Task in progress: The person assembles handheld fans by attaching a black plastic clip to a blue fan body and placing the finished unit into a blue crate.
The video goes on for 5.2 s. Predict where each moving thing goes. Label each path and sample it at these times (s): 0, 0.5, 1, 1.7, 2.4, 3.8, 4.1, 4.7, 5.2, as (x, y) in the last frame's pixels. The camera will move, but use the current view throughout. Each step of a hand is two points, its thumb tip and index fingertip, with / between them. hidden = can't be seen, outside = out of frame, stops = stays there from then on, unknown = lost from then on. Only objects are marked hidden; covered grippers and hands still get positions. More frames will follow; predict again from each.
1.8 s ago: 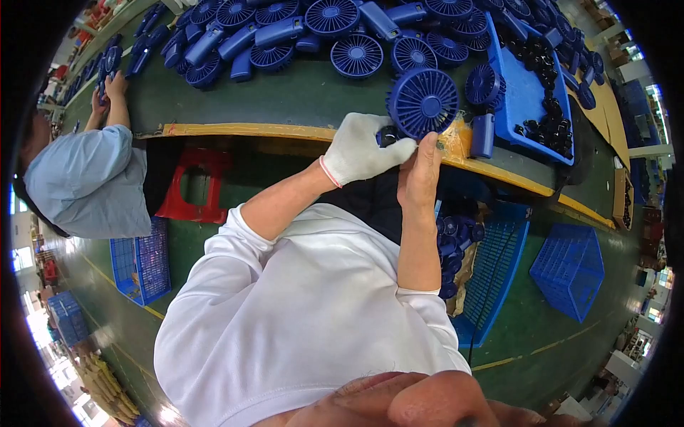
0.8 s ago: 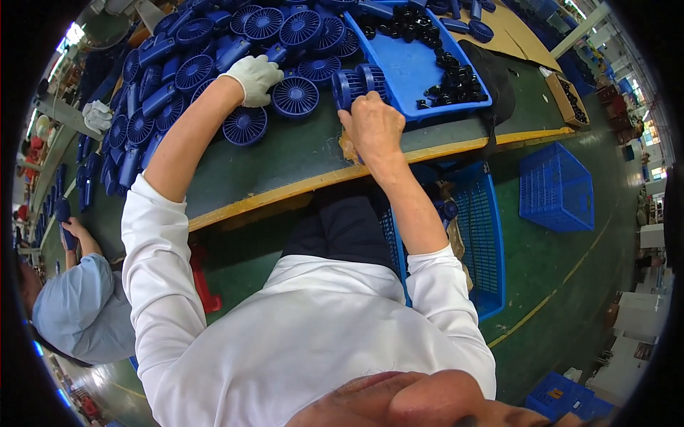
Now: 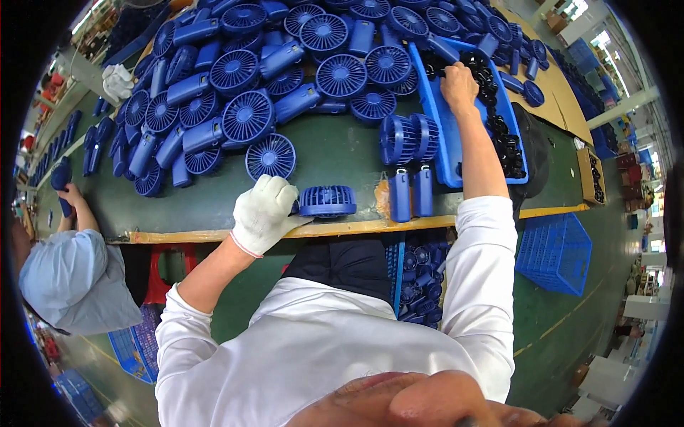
blue handheld fan: (398, 156) (398, 156) (398, 156) (398, 156) (398, 156) hidden hidden (406, 255) hidden
blue handheld fan: (423, 154) (423, 154) (423, 154) (423, 154) (423, 154) hidden hidden (432, 244) hidden
blue handheld fan: (317, 202) (321, 207) (317, 190) (349, 177) (339, 185) (413, 168) (389, 155) (379, 282) hidden
blue handheld fan: (366, 106) (366, 106) (366, 106) (366, 106) (366, 106) (366, 106) (366, 106) (366, 106) (356, 193)
black plastic clip: hidden hidden (461, 96) (339, 215) (332, 216) hidden hidden hidden hidden
left hand: (301, 218)/(293, 197) (306, 221)/(288, 206) (312, 212)/(282, 209) (348, 219)/(346, 227) (341, 227)/(329, 222) (344, 185)/(335, 163) (345, 194)/(335, 154) (334, 202)/(334, 157) (342, 213)/(337, 182)
right hand: (447, 79)/(445, 76) (444, 89)/(448, 84) (459, 94)/(465, 104) (349, 234)/(349, 236) (336, 236)/(339, 231) (387, 191)/(397, 176) (376, 182)/(394, 172) (383, 297)/(398, 291) (424, 306)/(435, 307)

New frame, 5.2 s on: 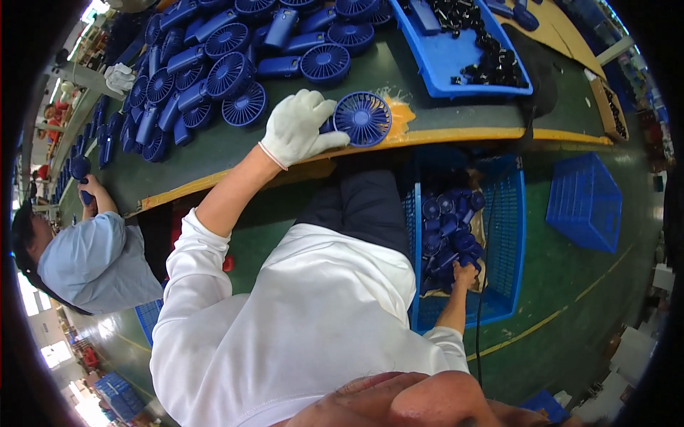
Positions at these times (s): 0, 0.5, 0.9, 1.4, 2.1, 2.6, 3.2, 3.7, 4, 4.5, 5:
blue handheld fan: (354, 120) (382, 115) (384, 127) (351, 72) (347, 84) (344, 91) (368, 91) (404, 77) stops
blue handheld fan: (220, 81) (220, 81) (220, 81) (220, 81) (220, 81) (220, 81) (220, 81) (240, 150) (257, 144) (259, 144) (208, 124)
black plastic clip: hidden hidden hidden (478, 31) (344, 119) hidden hidden hidden hidden hidden hidden
black plastic clip: hidden hidden hidden hidden hidden hidden hidden hidden hidden (363, 84) (312, 142)
left hand: (339, 139)/(331, 108) (374, 135)/(351, 116) (374, 143)/(353, 128) (353, 94)/(339, 99) (353, 124)/(347, 126) (334, 113)/(340, 128) (218, 151)/(219, 139) (227, 149)/(230, 122) (255, 173)/(239, 132) (253, 159)/(244, 134) (204, 140)/(228, 139)
right hand: (454, 260)/(465, 263) (460, 41)/(463, 41) (475, 39)/(473, 35) (470, 35)/(484, 25) (353, 125)/(355, 122) (351, 97)/(331, 107) (349, 115)/(362, 97) (430, 59)/(448, 64) (456, 56)/(459, 52) (363, 99)/(369, 84) (305, 163)/(316, 140)

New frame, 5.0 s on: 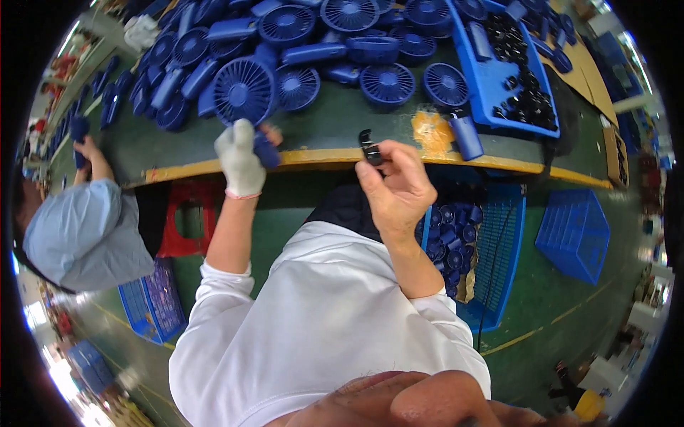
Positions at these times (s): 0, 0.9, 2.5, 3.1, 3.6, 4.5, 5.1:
blue handheld fan: (247, 102) (367, 119) hidden hidden hidden hidden hidden
blue handheld fan: (359, 50) (359, 50) (396, 120) (383, 136) (385, 174) (405, 143) (435, 204)
black plastic clip: (370, 148) (351, 147) hidden hidden hidden hidden hidden
black plastic clip: hidden hidden hidden hidden (471, 163) (386, 177) (425, 200)
left hand: (240, 119)/(264, 123) (369, 149)/(363, 160) (371, 128)/(381, 99) (371, 156)/(361, 113) (367, 181)/(349, 155) (401, 193)/(393, 176) (402, 189)/(406, 209)
right hand: (358, 167)/(375, 147) (388, 133)/(348, 137) (459, 227)/(466, 226) (508, 83)/(507, 79) (468, 172)/(478, 161) (411, 184)/(400, 187) (403, 206)/(421, 183)

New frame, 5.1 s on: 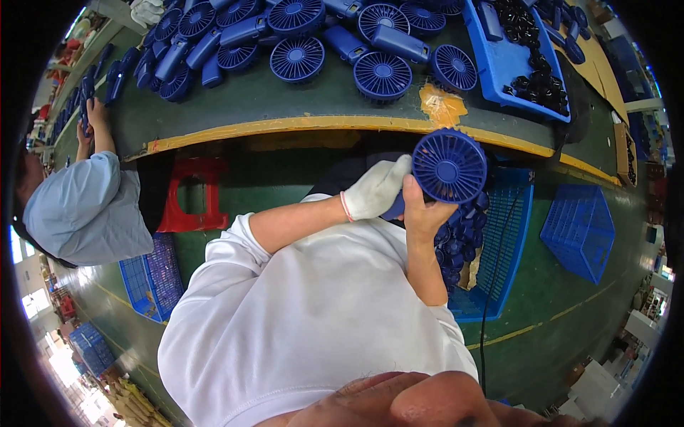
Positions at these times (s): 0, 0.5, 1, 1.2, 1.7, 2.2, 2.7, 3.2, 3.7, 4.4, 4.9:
blue handheld fan: (441, 174) (478, 181) (493, 205) (465, 223) hidden hidden hidden hidden hidden hidden hidden
blue handheld fan: (374, 68) (374, 68) (374, 68) (374, 68) (418, 93) (415, 102) (402, 74) (413, 103) (426, 126) (454, 214) hidden
blue handheld fan: (441, 62) (441, 62) (441, 62) (441, 62) (441, 62) (441, 62) (441, 62) (441, 62) (441, 62) (447, 70) (432, 103)
black plastic clip: (431, 170) (457, 189) hidden hidden hidden hidden hidden hidden hidden hidden hidden
black plastic clip: hidden hidden hidden hidden hidden (527, 54) (427, 146) (404, 147) (396, 143) hidden hidden
left hand: (407, 157)/(411, 180) (443, 191)/(443, 189) (440, 214)/(452, 182) (385, 126)/(381, 79) (403, 102)/(402, 68) (398, 118)/(381, 89) (391, 91)/(368, 84) (397, 142)/(400, 139) (409, 147)/(407, 159) (419, 92)/(416, 62) (405, 108)/(405, 84)
right hand: (408, 176)/(427, 153) (483, 201)/(438, 158) (486, 207)/(468, 185) (472, 217)/(459, 220) (522, 82)/(527, 92) (520, 57)/(532, 45) (421, 155)/(434, 141) (407, 162)/(409, 147) (439, 144)/(401, 136) (457, 213)/(449, 212) (516, 61)/(520, 64)

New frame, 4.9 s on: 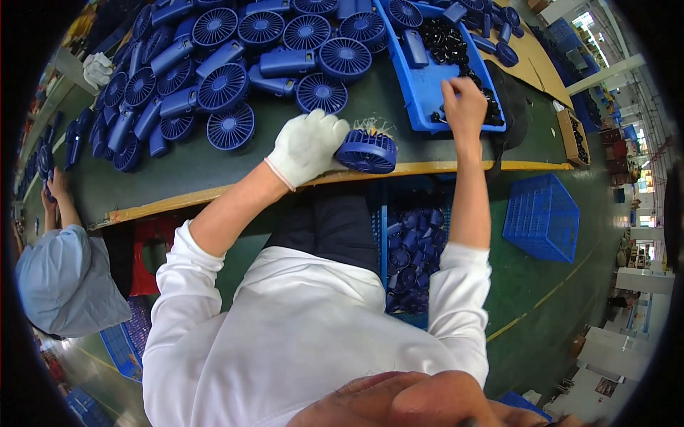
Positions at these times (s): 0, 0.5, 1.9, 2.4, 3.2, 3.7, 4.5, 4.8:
blue handheld fan: (359, 149) (344, 151) (361, 168) (423, 223) hidden hidden hidden hidden
blue handheld fan: (332, 59) (332, 59) (332, 59) (332, 59) (341, 161) (333, 149) (330, 131) (352, 152)
black plastic clip: hidden (442, 61) (339, 185) hidden hidden hidden hidden hidden
black plastic clip: hidden hidden hidden hidden hidden (397, 157) (316, 164) hidden
left hand: (336, 158)/(332, 135) (332, 171)/(311, 152) (353, 187)/(352, 202) (331, 90)/(319, 65) (323, 183)/(310, 156) (324, 171)/(299, 167) (330, 172)/(319, 164) (340, 186)/(337, 181)
right hand: (441, 85)/(445, 86) (448, 60)/(459, 46) (367, 183)/(343, 182) (413, 225)/(410, 224) (425, 90)/(431, 82) (390, 159)/(401, 156) (325, 183)/(328, 169) (366, 175)/(332, 167)

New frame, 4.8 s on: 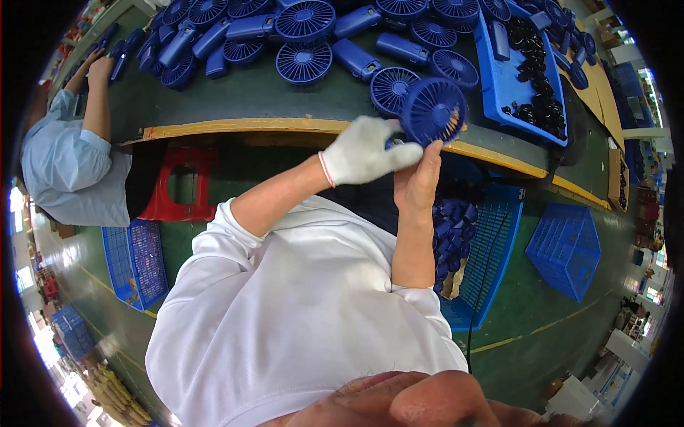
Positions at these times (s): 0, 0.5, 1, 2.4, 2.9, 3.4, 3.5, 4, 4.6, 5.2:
blue handheld fan: (429, 118) (462, 208) hidden hidden hidden hidden hidden hidden hidden hidden
blue handheld fan: (387, 83) (387, 83) (407, 105) (409, 115) (424, 143) (460, 206) (460, 210) hidden hidden hidden
blue handheld fan: (442, 64) (442, 64) (442, 64) (442, 64) (442, 64) (442, 64) (442, 64) (451, 94) (452, 102) (434, 75)
black plastic clip: hidden hidden hidden (385, 153) (410, 163) hidden hidden hidden hidden hidden
left hand: (411, 147)/(406, 143) (413, 149)/(415, 138) (392, 115)/(384, 88) (401, 163)/(390, 149) (403, 154)/(405, 166) (434, 148)/(433, 132) (436, 102)/(430, 81) (436, 104)/(422, 79) (432, 114)/(410, 91) (425, 86)/(401, 90)
right hand: (439, 145)/(403, 128) (440, 206)/(454, 200) (495, 173)/(492, 176) (393, 163)/(394, 162) (426, 156)/(395, 166) (446, 207)/(445, 204) (450, 209)/(443, 211) (529, 89)/(533, 89) (536, 62)/(544, 63) (505, 106)/(501, 98)

